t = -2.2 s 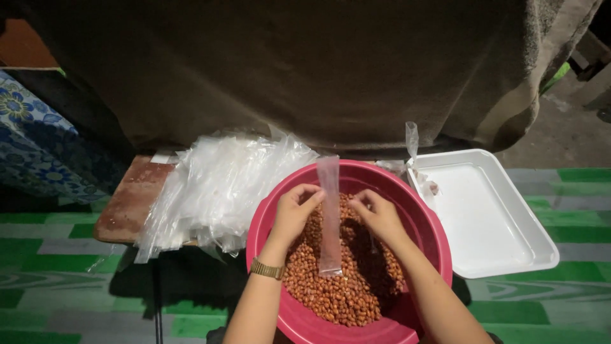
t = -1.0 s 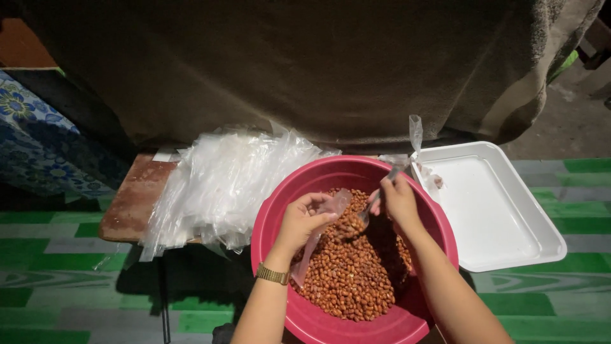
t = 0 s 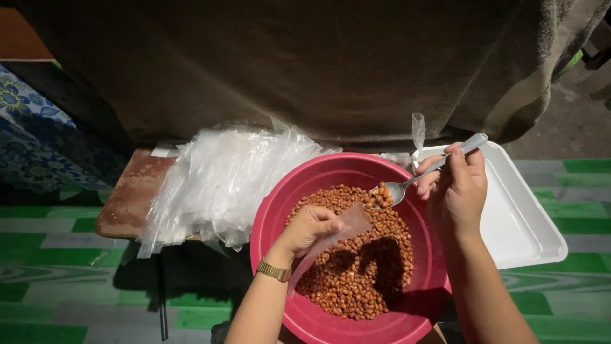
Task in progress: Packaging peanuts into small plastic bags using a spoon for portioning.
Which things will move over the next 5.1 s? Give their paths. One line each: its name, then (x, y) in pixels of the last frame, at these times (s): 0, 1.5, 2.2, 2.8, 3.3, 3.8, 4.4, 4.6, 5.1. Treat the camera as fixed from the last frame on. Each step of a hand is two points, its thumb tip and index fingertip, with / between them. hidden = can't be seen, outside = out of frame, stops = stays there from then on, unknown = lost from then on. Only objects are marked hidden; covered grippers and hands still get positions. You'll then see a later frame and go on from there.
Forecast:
metal spoon: (428, 170) (398, 192) (400, 168) (401, 176) (409, 172) (389, 226) (387, 258) stops
small clear plastic bag: (323, 242) (321, 241) (323, 242) (322, 246) (328, 252) (347, 218) (344, 202) (359, 199) (347, 244)
left hand: (344, 224)/(340, 226) (336, 203)/(342, 201) (341, 204)/(348, 200) (338, 203)/(346, 200) (338, 203)/(341, 197) (342, 201)/(341, 193) (353, 193)/(351, 182) (374, 214)/(370, 202) (354, 230)/(360, 236)
right hand: (460, 148)/(452, 149) (412, 171)/(415, 167) (420, 147)/(423, 135) (420, 159)/(426, 154) (431, 153)/(443, 144) (388, 206)/(394, 196) (357, 215)/(370, 180) (360, 192)/(358, 185) (360, 218)/(369, 232)

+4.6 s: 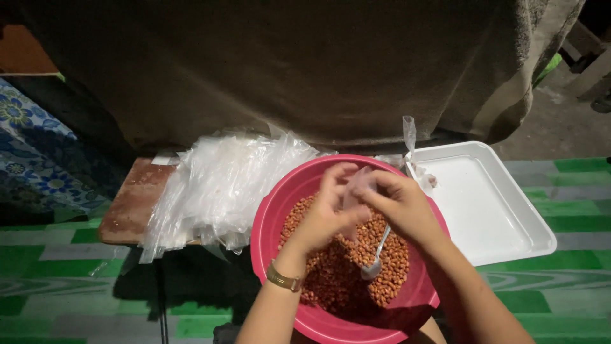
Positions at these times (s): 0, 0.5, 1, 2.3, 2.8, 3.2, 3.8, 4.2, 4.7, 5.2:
small clear plastic bag: (352, 197) (343, 242) (385, 227) (347, 200) (339, 207) (345, 212) (459, 168) (429, 182) (438, 182) (438, 182)
small clear plastic bag: hidden hidden hidden hidden hidden hidden hidden (259, 123) (354, 185) (341, 259)
left hand: (367, 211)/(363, 199) (349, 228)/(356, 234) (369, 233)/(374, 223) (348, 210)/(346, 206) (342, 218)/(343, 213) (344, 224)/(343, 213) (297, 162)/(288, 159) (258, 158)/(262, 136) (347, 203)/(344, 168) (347, 193)/(349, 188)
right hand: (353, 190)/(351, 183) (355, 216)/(364, 229) (346, 228)/(348, 235) (352, 208)/(353, 204) (345, 212)/(345, 211) (352, 207)/(358, 210) (483, 155)/(481, 158) (433, 166)/(433, 167) (354, 193)/(362, 176) (346, 216)/(342, 207)

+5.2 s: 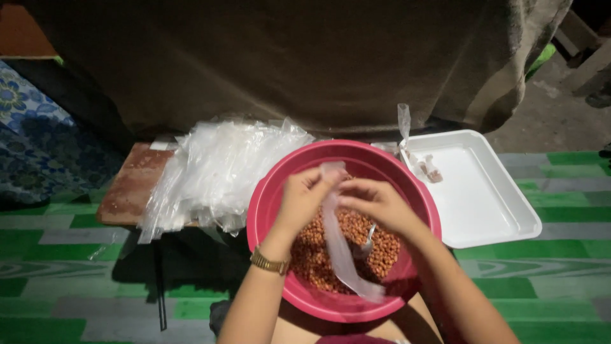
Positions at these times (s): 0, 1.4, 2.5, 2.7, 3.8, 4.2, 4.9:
metal spoon: (371, 233) (360, 195) (362, 156) (353, 163) (390, 193) (409, 208) (409, 208)
small clear plastic bag: (336, 239) (311, 211) (324, 197) (324, 230) (344, 229) (351, 207) (378, 192)
left hand: (343, 175)/(344, 171) (329, 181)/(324, 171) (337, 200)/(337, 175) (339, 200)/(340, 178) (363, 205)/(366, 186) (373, 206)/(356, 163) (371, 212)/(372, 222)
right hand: (341, 199)/(338, 190) (381, 168)/(379, 168) (378, 150)/(376, 146) (366, 171)/(355, 161) (377, 210)/(382, 195) (362, 188)/(357, 182) (418, 147)/(425, 147)

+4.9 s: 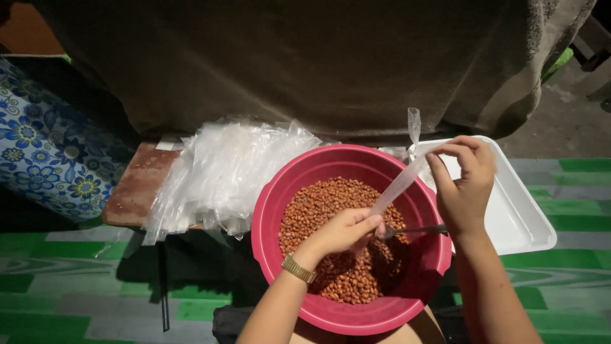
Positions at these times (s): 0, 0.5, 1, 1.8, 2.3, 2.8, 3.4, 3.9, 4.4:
small clear plastic bag: (387, 199) (362, 211) (357, 210) (335, 196) (346, 181) (349, 179) (340, 183) (347, 177) (356, 182)
left hand: (380, 220)/(380, 230) (346, 211)/(350, 214) (352, 199)/(358, 194) (345, 184)/(348, 180) (345, 183)/(348, 178) (348, 189)/(347, 187) (345, 194)/(343, 193) (342, 190)/(342, 185) (352, 197)/(349, 192)
right hand: (430, 154)/(437, 154) (349, 197)/(357, 208) (344, 207)/(339, 209) (341, 201)/(340, 186) (344, 189)/(347, 188) (352, 187)/(354, 184) (347, 194)/(347, 193) (348, 188)/(348, 185) (362, 182)/(361, 182)

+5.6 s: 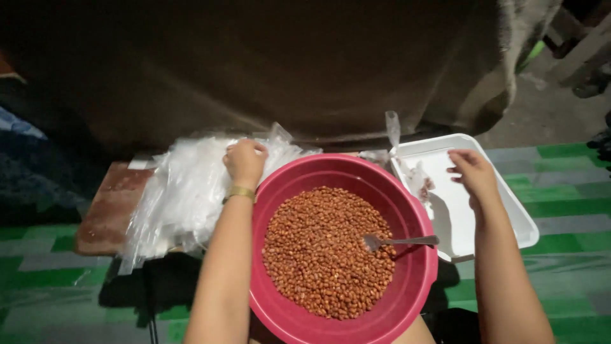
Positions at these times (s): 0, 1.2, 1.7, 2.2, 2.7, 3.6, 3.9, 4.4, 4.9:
metal spoon: (400, 242) (400, 242) (400, 242) (400, 242) (400, 242) (374, 221) (372, 206) (387, 160) (346, 199)
small clear plastic bag: (270, 148) (336, 176) (309, 194) (330, 197) (304, 208) (306, 218) (308, 218) (318, 216) (324, 223)
left hand: (265, 151)/(263, 152) (304, 197)/(289, 175) (315, 194)/(288, 171) (350, 219)/(311, 171) (330, 212)/(320, 189) (322, 212)/(305, 207) (330, 215)/(311, 199) (325, 217)/(316, 206) (344, 219)/(328, 196)
right hand: (450, 152)/(452, 152) (368, 170)/(367, 176) (322, 196)/(324, 193) (344, 184)/(341, 182) (374, 202)/(385, 191) (378, 197)/(377, 201) (387, 182)/(382, 192) (424, 129)/(416, 138) (357, 199)/(348, 185)

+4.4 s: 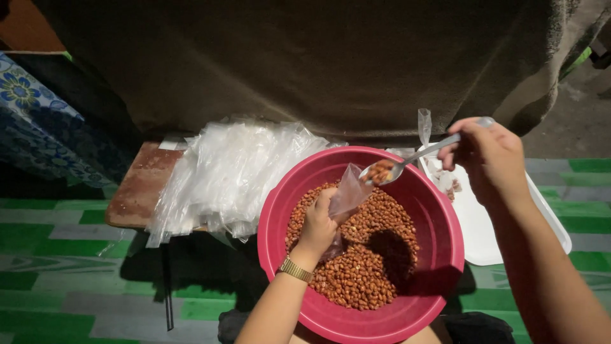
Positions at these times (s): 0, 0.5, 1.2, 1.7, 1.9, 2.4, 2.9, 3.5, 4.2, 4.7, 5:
metal spoon: (424, 152) (385, 188) (383, 218) (422, 165) (417, 159) (409, 209) (413, 224) stops
small clear plastic bag: (342, 206) (347, 214) (337, 212) (339, 209) (341, 227) (341, 229) (342, 222) (337, 224) (344, 205) (375, 201) (358, 202)
left hand: (349, 208)/(341, 196) (368, 211)/(353, 188) (342, 209)/(344, 186) (344, 208)/(344, 186) (352, 208)/(349, 188) (351, 206)/(338, 179) (345, 201)/(334, 173) (344, 197)/(330, 170) (365, 216)/(341, 171) (375, 217)/(379, 215) (292, 153)/(266, 137)
right hand: (462, 125)/(452, 133) (390, 189)/(381, 175) (396, 191)/(394, 195) (457, 144)/(441, 153) (446, 138)/(433, 146) (426, 182)/(425, 186) (434, 153)/(439, 129) (378, 164)/(376, 170) (355, 184)/(352, 177) (375, 199)/(375, 174) (367, 189)/(378, 198)

